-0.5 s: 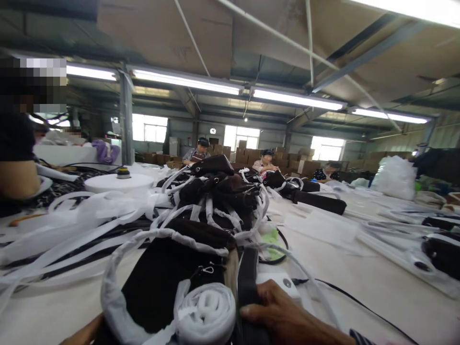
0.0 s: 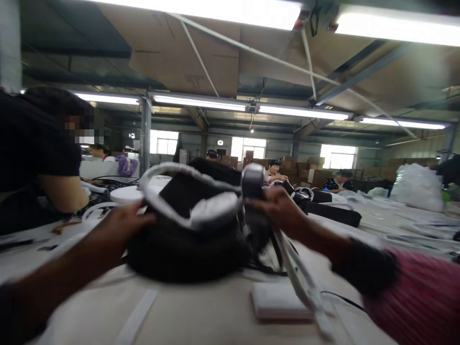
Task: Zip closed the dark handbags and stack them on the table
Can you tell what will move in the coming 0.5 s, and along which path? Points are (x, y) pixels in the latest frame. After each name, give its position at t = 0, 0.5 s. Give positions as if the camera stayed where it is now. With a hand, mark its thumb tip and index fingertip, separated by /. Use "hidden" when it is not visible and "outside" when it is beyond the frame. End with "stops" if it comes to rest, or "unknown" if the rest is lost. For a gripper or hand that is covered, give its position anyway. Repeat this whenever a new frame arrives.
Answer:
dark handbag with white-wrapped handles: (194, 230) (216, 182)
right hand: (243, 193)/(255, 205) (228, 180)/(230, 176)

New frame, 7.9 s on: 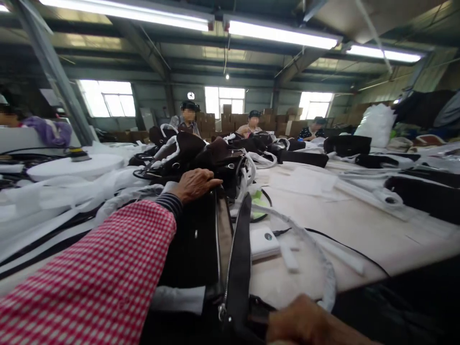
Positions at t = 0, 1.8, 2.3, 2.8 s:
dark handbag with beige lining: (205, 254) (180, 261) (179, 254) (178, 248)
left hand: (220, 180)/(210, 184) (209, 224)/(209, 223) unknown
right hand: outside (270, 268)/(262, 238) (268, 196)/(266, 199) (260, 202)/(260, 203)

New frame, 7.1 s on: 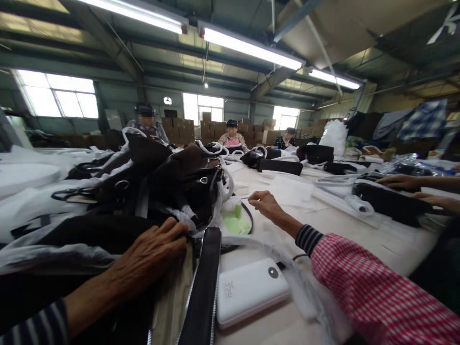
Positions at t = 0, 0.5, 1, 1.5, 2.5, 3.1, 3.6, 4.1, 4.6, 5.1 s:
dark handbag with beige lining: (122, 292) (121, 295) (125, 291) (130, 286) (126, 296) (128, 310) (123, 319) (127, 309) (131, 300) (134, 291)
left hand: (177, 247)/(182, 254) (181, 248)/(178, 255) (180, 246)/(179, 253) (180, 247)/(180, 251) (182, 246)/(178, 252) (182, 245)/(178, 251) (181, 244)/(177, 252) (182, 246)/(178, 251) (179, 247)/(179, 249) (174, 246)/(176, 245)
right hand: (250, 202)/(246, 204) (246, 205)/(243, 206) (275, 215)/(276, 218) (277, 206)/(274, 206) (260, 217)/(258, 219) (263, 210)/(262, 211) (260, 212)/(259, 213) (274, 211)/(275, 204) (300, 221)/(297, 217) (295, 238)/(284, 240)

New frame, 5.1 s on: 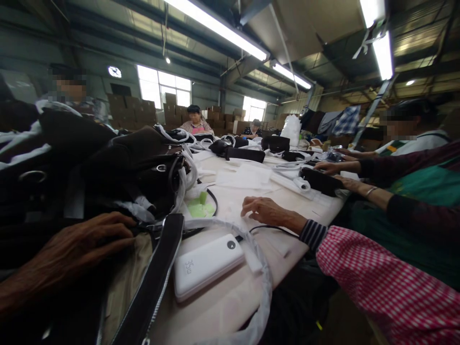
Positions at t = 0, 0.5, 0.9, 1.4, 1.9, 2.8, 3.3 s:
dark handbag with beige lining: (72, 297) (70, 305) (60, 326) (48, 334) (55, 313) (54, 276) (53, 257)
dark handbag with white-wrapped handles: (140, 169) (140, 169) (140, 169) (140, 169) (140, 169) (124, 158) (114, 152)
right hand: (252, 215)/(243, 218) (250, 211)/(249, 214) (233, 196)/(234, 195) (156, 244)/(150, 245) (210, 208)/(213, 208) unknown

